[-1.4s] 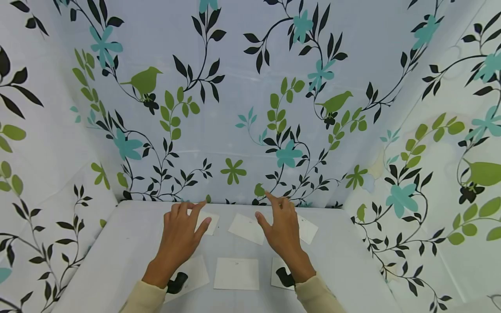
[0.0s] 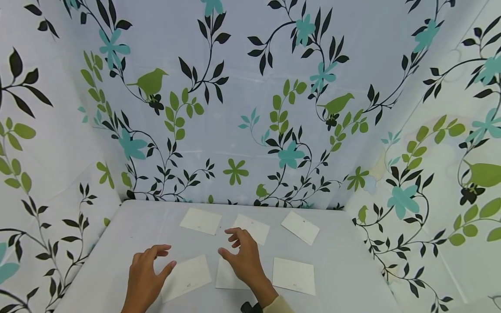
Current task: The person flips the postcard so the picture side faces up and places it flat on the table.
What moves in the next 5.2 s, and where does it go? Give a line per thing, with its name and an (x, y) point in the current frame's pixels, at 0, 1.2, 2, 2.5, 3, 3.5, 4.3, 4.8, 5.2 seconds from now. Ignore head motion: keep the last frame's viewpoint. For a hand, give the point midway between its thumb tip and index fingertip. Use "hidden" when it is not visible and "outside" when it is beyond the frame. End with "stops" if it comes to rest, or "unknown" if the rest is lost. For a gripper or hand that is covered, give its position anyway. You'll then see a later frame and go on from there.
left hand: (170, 254) (162, 279) (163, 284) (163, 284) (164, 284) (164, 285) (157, 276) (152, 276) (151, 274)
right hand: (218, 239) (205, 259) (200, 270) (200, 270) (202, 267) stops

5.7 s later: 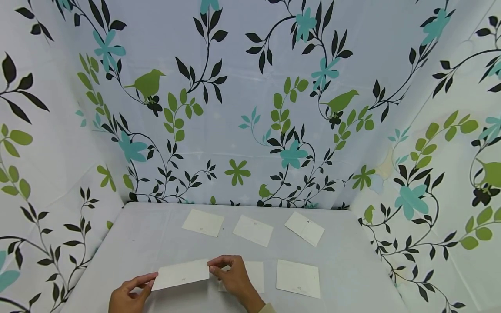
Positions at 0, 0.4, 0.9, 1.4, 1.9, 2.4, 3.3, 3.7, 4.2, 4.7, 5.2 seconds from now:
left hand: (152, 277) (153, 276) (154, 274) (155, 271) (157, 269) (159, 269) (159, 272) (159, 275) (159, 276) (164, 273) (178, 270)
right hand: (205, 265) (205, 264) (205, 263) (207, 262) (208, 262) (207, 265) (206, 272) (205, 275) (206, 276) (212, 270) (223, 267)

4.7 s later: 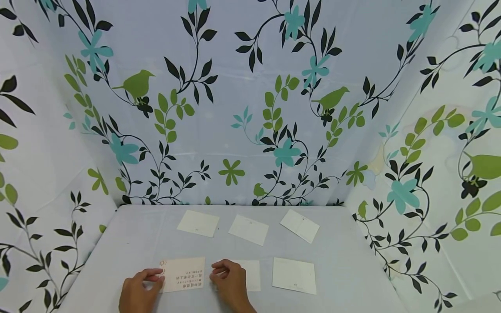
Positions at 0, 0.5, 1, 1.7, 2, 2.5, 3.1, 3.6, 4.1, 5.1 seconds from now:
silvery white postcard with dark writing: (247, 275) (247, 275) (247, 275) (247, 275) (247, 275) (247, 275) (247, 275) (242, 276) (235, 278) (233, 277)
left hand: (159, 275) (173, 272) (186, 269) (198, 271) (199, 274) (203, 278) (207, 278) stops
right hand: (207, 270) (218, 267) (228, 268) (241, 271) (244, 273) stops

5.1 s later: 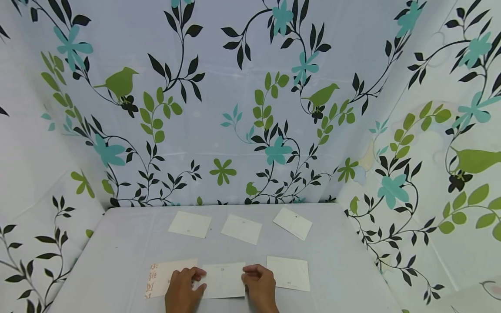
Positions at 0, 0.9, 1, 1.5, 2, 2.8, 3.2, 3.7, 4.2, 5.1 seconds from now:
silvery white postcard with dark writing: (223, 281) (224, 278) (225, 277) (225, 277) (224, 277) (225, 277) (227, 274) stops

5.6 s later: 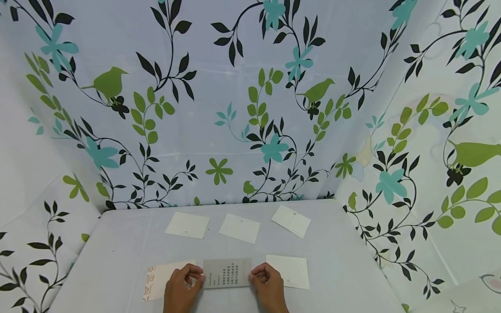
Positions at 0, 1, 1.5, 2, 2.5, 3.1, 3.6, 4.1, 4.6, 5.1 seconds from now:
left hand: (199, 274) (199, 274) (200, 274) (200, 274) (199, 277) (200, 277) (200, 277) (206, 278) (212, 277) (213, 277)
right hand: (248, 273) (247, 273) (248, 273) (249, 274) (248, 275) (248, 276) (249, 276) (256, 272) (260, 273) (263, 273)

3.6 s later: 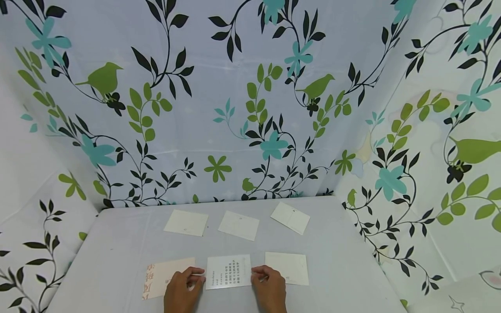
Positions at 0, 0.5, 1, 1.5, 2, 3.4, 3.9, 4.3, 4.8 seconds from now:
left hand: (199, 275) (205, 276) (211, 275) (212, 275) (214, 277) (230, 273) (235, 272) (241, 271) (248, 269)
right hand: (249, 273) (256, 270) (260, 270) (262, 270) (263, 271) (270, 269) (273, 269) (276, 269) (281, 268)

